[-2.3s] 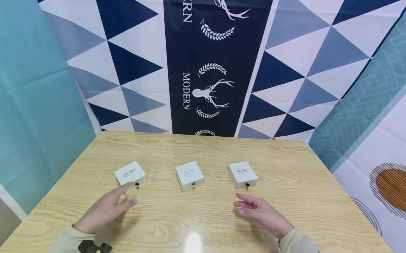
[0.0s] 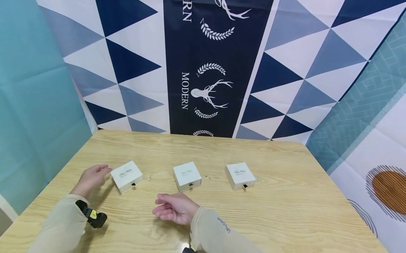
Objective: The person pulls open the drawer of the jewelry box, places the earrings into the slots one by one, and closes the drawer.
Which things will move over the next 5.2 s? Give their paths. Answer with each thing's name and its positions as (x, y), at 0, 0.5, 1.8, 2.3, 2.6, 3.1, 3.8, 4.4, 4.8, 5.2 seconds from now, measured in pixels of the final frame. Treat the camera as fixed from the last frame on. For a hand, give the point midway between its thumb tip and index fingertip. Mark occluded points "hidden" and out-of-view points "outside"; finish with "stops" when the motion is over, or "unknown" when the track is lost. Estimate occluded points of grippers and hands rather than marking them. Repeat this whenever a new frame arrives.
left hand: (115, 165) (115, 165) (125, 168) (128, 171) stops
right hand: (162, 199) (152, 197) (138, 187) (138, 188) (138, 186) (138, 187) (138, 187) (140, 190) stops

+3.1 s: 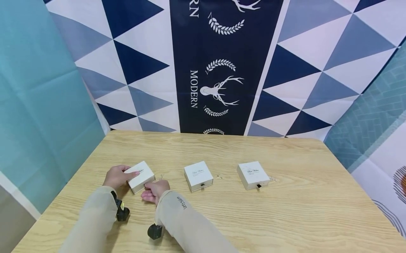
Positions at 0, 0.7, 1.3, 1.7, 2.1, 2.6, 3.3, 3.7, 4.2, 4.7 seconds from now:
right hand: (150, 187) (150, 188) (152, 191) (153, 192) (153, 194) (154, 191) (157, 197) (158, 199) (159, 201) (161, 202)

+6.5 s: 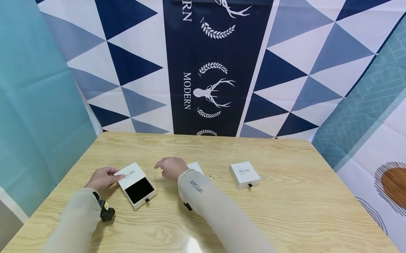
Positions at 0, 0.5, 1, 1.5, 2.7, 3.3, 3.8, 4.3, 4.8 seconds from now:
small flower earring: (155, 179) hidden hidden hidden (154, 177) (150, 175) (144, 179) (142, 179) (142, 185)
right hand: (166, 170) (161, 178) (159, 180) (161, 180) (160, 177) (157, 177) (149, 180) (147, 180) (147, 186)

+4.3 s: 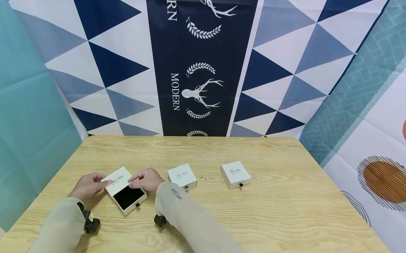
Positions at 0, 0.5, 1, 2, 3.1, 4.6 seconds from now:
small flower earring: (129, 183) (130, 190) (131, 190) stops
right hand: (135, 185) (136, 191) (138, 191) (139, 191) (138, 193) (148, 178)

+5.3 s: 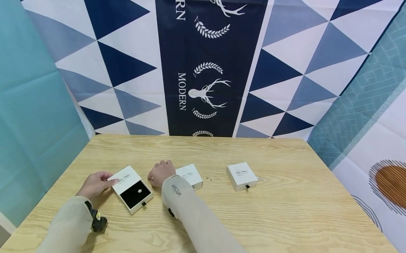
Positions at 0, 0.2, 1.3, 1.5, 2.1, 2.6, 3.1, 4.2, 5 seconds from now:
small flower earring: (151, 179) (151, 179) (149, 176) (145, 173) (139, 170) (130, 189) (128, 198) (130, 199) (131, 199)
right hand: (156, 181) (156, 181) (156, 178) (152, 174) (145, 171) (135, 190) (134, 198) (137, 200) (138, 198)

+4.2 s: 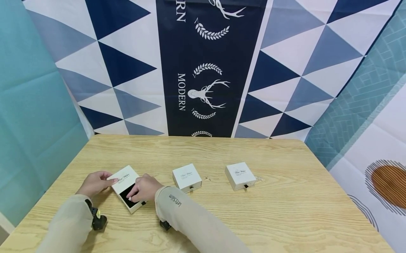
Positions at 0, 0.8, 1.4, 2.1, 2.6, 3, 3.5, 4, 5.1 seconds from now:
right hand: (136, 199) (137, 198) (137, 200) (137, 199) (137, 199) (137, 199) (142, 195) (155, 205) (150, 205)

